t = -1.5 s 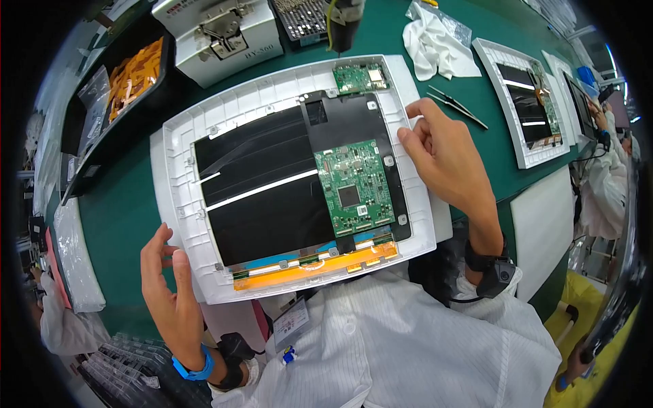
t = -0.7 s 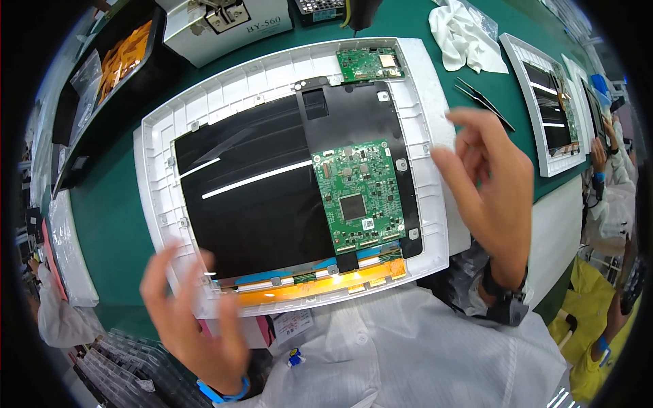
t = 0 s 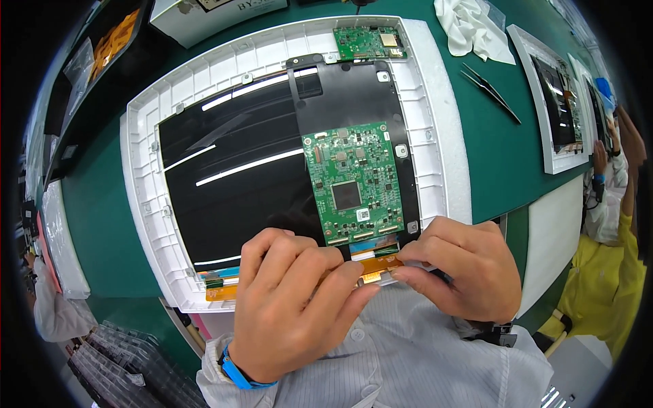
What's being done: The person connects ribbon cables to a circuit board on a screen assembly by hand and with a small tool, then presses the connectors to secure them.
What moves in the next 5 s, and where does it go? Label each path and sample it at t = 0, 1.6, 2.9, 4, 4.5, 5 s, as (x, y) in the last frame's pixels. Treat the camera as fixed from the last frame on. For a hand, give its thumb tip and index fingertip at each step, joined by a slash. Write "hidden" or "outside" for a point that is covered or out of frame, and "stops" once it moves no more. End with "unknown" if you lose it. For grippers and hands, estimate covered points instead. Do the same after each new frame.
orange flat ribbon cable: (374, 267) (377, 265) (363, 271) (352, 274) (348, 274) (343, 274)
left hand: (366, 291)/(353, 272) (360, 304)/(368, 295) (364, 317)/(372, 309) (358, 322)/(364, 309) stops
right hand: (398, 277)/(413, 261) (419, 239)/(424, 234) (405, 246)/(404, 242) (398, 249)/(389, 240) (382, 255)/(376, 246) (381, 256)/(375, 247)

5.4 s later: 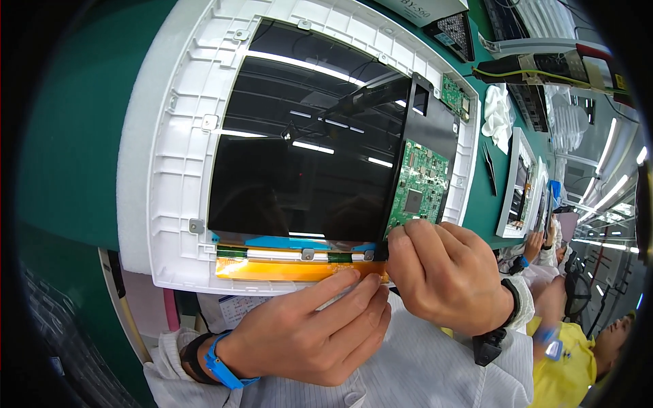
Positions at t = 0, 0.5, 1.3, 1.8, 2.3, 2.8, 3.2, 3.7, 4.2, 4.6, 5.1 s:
orange flat ribbon cable: (367, 269) (380, 270) (393, 268) (399, 269) (401, 269) (395, 271) (398, 272) (397, 273) (401, 272) stops
left hand: (368, 324)/(371, 306) (358, 316)/(368, 307) (377, 297)/(377, 275) (373, 264)/(387, 250) (376, 264)/(393, 250) (372, 277)/(383, 259) (381, 269)/(382, 256) (394, 265)/(380, 255) (399, 263)/(382, 255) (388, 267)/(385, 252) (384, 267)/(386, 253)
right hand: (400, 255)/(408, 246) (470, 227)/(479, 219) (407, 281)/(417, 269) (407, 256)/(419, 252) (411, 276)/(419, 252) (408, 279)/(414, 250) (408, 277)/(418, 249) (404, 272)/(411, 247) (408, 266)/(414, 248) (411, 266)/(419, 247) (413, 266)/(423, 245)

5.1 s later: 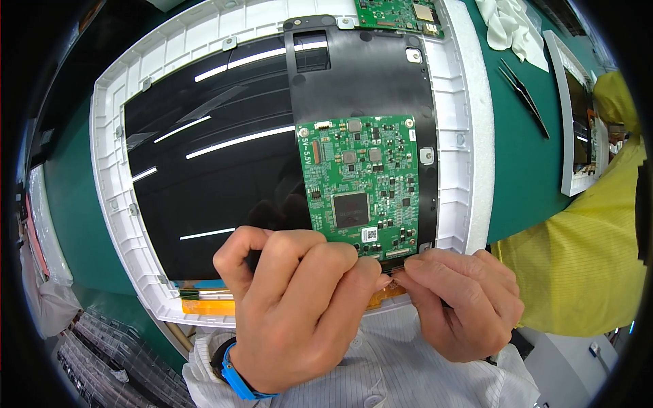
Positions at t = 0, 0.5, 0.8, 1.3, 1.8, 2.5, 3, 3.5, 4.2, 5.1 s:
orange flat ribbon cable: (388, 293) (391, 291) (373, 293) stops
left hand: (368, 283)/(356, 271) (370, 291)/(366, 279) (337, 280)/(323, 277) (346, 281)/(324, 275) (349, 285)/(329, 279) (350, 287)/(331, 278) (350, 285)/(331, 276) (350, 290)/(328, 281) (351, 298)/(330, 284) (348, 288)/(324, 277)
right hand: (414, 276)/(411, 254) (419, 280)/(409, 255) (419, 282)/(408, 251) (411, 288)/(408, 253) (414, 286)/(410, 256) (411, 283)/(409, 253) (410, 279)/(418, 251) (412, 282)/(409, 246) (412, 272)/(411, 237) (402, 294)/(404, 266)

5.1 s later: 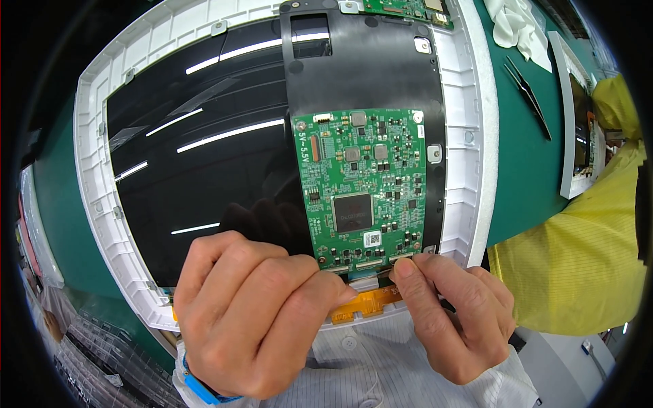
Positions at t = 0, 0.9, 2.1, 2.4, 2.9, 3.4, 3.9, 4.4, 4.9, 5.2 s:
orange flat ribbon cable: (373, 301) (375, 301) (371, 300) (371, 303) (373, 302) (375, 301) (387, 294) (392, 286) stops
left hand: (344, 293)/(320, 283) (351, 306)/(327, 290) (357, 294)/(326, 280) (360, 296)/(323, 284) (358, 298)/(333, 284) (357, 303)/(337, 285) (367, 298)/(365, 283) (364, 285)/(372, 276) stops
right hand: (400, 299)/(404, 273) (404, 263)/(410, 235) (397, 285)/(403, 266) (399, 285)/(409, 270) (401, 284)/(409, 269) (398, 283)/(406, 272) (398, 265)/(409, 253) (398, 275)/(415, 263) stops

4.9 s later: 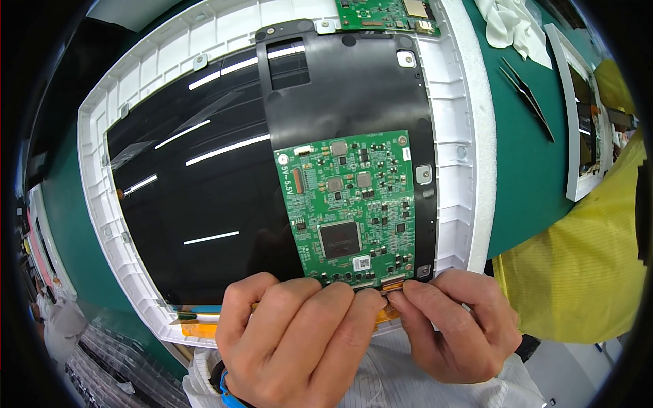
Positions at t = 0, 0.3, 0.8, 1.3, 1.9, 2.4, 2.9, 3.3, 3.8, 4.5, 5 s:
left hand: (362, 301)/(368, 292) (363, 299)/(367, 292) (362, 298)/(366, 290) (365, 302)/(360, 302) (374, 296)/(356, 304) (364, 306)/(375, 287) (365, 310)/(378, 285) (366, 304)/(374, 290) (374, 293)/(359, 304) (380, 296)/(356, 313) (380, 294)/(357, 312)
right hand: (396, 290)/(409, 284) (395, 291)/(407, 282) (407, 299)/(399, 282) (398, 308)/(390, 294) (408, 291)/(407, 272) (401, 284)/(416, 278) (398, 288)/(417, 280) (398, 282)/(413, 280) (396, 287)/(402, 273) (411, 301)/(414, 271) (403, 288)/(402, 274)

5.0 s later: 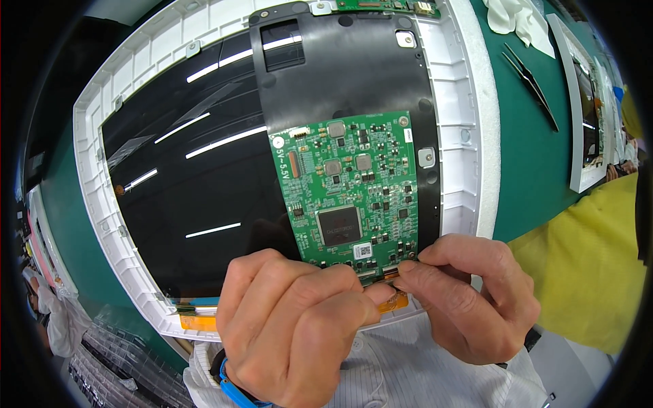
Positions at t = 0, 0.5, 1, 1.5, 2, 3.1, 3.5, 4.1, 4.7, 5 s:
right hand: (407, 281)/(406, 267) (412, 289)/(418, 264) (411, 293)/(419, 266) (405, 281)/(413, 257) (413, 286)/(427, 267) (402, 279)/(418, 273) (403, 280)/(418, 276) (412, 283)/(415, 264) (408, 296)/(407, 270) (411, 295)/(408, 271)

